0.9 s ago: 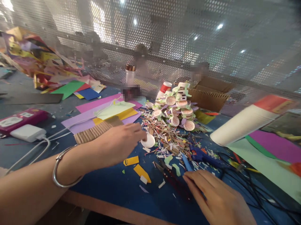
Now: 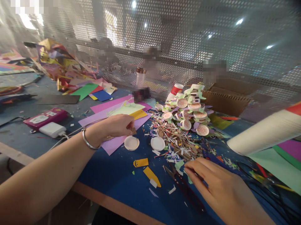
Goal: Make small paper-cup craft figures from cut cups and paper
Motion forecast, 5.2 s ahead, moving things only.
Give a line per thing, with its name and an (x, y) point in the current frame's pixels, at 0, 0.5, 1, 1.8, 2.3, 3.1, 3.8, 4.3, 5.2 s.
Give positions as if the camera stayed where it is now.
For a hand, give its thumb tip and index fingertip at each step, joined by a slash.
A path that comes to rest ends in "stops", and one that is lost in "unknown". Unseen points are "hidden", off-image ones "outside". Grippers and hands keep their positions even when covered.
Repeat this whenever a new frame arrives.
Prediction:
red-handled scissors: (181, 185) (185, 187) (194, 168) (179, 155) (180, 158) (181, 158) (183, 158) (184, 158) (184, 161)
small brown cardboard piece: (133, 130) (155, 128) (155, 132) (164, 147) (167, 153) (170, 157) (171, 155) (172, 158) (174, 164)
left hand: (130, 132)/(131, 131) (159, 131)/(159, 131) (164, 137)/(156, 137) (177, 153)/(163, 152) (182, 158)/(167, 158) (188, 168)/(162, 170) (186, 164)/(167, 168) (180, 157)/(170, 166) (185, 163)/(172, 173)
right hand: (191, 169)/(186, 168) (191, 189)/(188, 194) (192, 170)/(194, 177) (181, 156)/(175, 164) (182, 160)/(179, 174) (184, 161)/(182, 177) (186, 160)/(186, 177) (187, 160)/(186, 176) (186, 161)/(183, 178)

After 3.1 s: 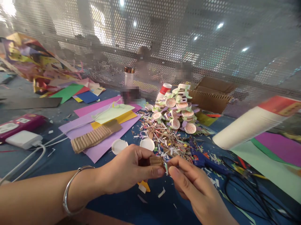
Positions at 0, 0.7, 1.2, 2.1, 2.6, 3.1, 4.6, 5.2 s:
small brown cardboard piece: (156, 162) (158, 159) (159, 162) (161, 168) (157, 159) (159, 162) (156, 159) (156, 160)
left hand: (173, 172)/(149, 176) (172, 168)/(154, 172) (166, 160)/(157, 171) (171, 167)/(160, 177) (167, 162)/(160, 169) (165, 166)/(160, 173) (167, 161)/(158, 169) (170, 163)/(164, 169)
right hand: (170, 165)/(170, 180) (172, 164)/(173, 180) (173, 163)/(173, 179) (173, 164)/(171, 181) (172, 159)/(169, 173) (169, 165)/(169, 178) (171, 165)/(171, 180) (170, 167)/(167, 179)

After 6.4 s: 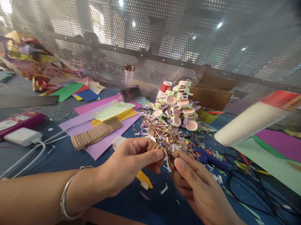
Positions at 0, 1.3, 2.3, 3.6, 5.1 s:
red-handled scissors: (171, 156) (180, 157) (169, 159) (169, 158) (201, 174)
small brown cardboard piece: (157, 151) (161, 167) (161, 163) (161, 164) (156, 162)
left hand: (167, 150)/(158, 163) (173, 182)/(153, 182) (169, 156)/(162, 168) (172, 157)/(161, 167) (163, 154)/(159, 165)
right hand: (175, 158)/(176, 175) (171, 161)/(167, 160) (172, 159)/(173, 174) (171, 162)/(176, 181) (185, 170)/(192, 178)

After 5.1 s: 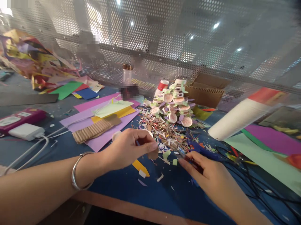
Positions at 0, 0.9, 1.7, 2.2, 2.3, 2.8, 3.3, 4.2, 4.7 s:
red-handled scissors: (194, 164) (187, 171) hidden hidden hidden hidden hidden hidden hidden
small brown cardboard piece: (152, 152) (155, 161) (154, 161) (153, 159) (153, 157) (156, 136) (153, 135) (150, 138) (158, 139)
white paper cup base: (149, 134) (149, 134) (149, 134) (143, 133) (140, 131) (149, 133) (146, 130) (148, 134) (147, 133)
left hand: (159, 144)/(155, 155) (142, 135)/(148, 137) (142, 131)/(140, 132) (140, 132)/(139, 133) (139, 129)/(137, 131) (154, 141)/(154, 132) (155, 137)/(150, 130) (156, 144)/(152, 131) (148, 132)/(149, 129)
right hand: (179, 160)/(186, 168) (185, 170)/(188, 166) (162, 166)/(159, 169) (162, 164)/(158, 170) (161, 163)/(159, 171) (163, 136)/(161, 141) (160, 137)/(160, 143) (158, 145)/(155, 137) (162, 142)/(163, 144)

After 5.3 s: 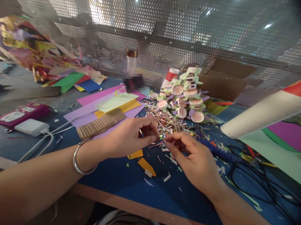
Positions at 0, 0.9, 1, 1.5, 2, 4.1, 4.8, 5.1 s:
small brown cardboard piece: (153, 133) (146, 123) (149, 125) (153, 143) hidden hidden hidden hidden
blue hot glue gun: (214, 149) (212, 150) (212, 149) (214, 149) (191, 138) (176, 121) (173, 129) (172, 128)
left hand: (157, 139)/(157, 139) (155, 125)/(151, 129) (158, 128)/(153, 131) (158, 148)/(159, 151) (177, 148)/(176, 143) (173, 137)/(166, 133) (177, 137)/(169, 134) (179, 137)/(163, 134)
right hand: (167, 143)/(165, 142) (221, 154)/(213, 145) (225, 156)/(215, 143) (224, 153)/(215, 144) (194, 153)/(188, 137) unknown

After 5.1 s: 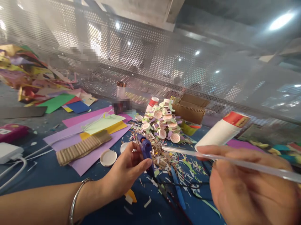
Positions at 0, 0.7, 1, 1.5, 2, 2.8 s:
blue hot glue gun: (146, 150) (145, 148) (142, 145) (137, 137) (133, 138) (141, 145)
long translucent glue stick: (230, 161) (212, 175) (207, 176) (210, 171) (217, 164) (222, 149)
left hand: (154, 157)/(144, 155) (154, 159)/(143, 157) (152, 157)/(139, 155) (149, 150)/(130, 146) (150, 149)/(142, 149) (159, 162)/(151, 156)
right hand: (214, 158)/(222, 158) (182, 165)/(189, 161) (178, 165)/(187, 160) (183, 159)/(189, 157) (187, 151)/(191, 151) (199, 142)/(198, 146)

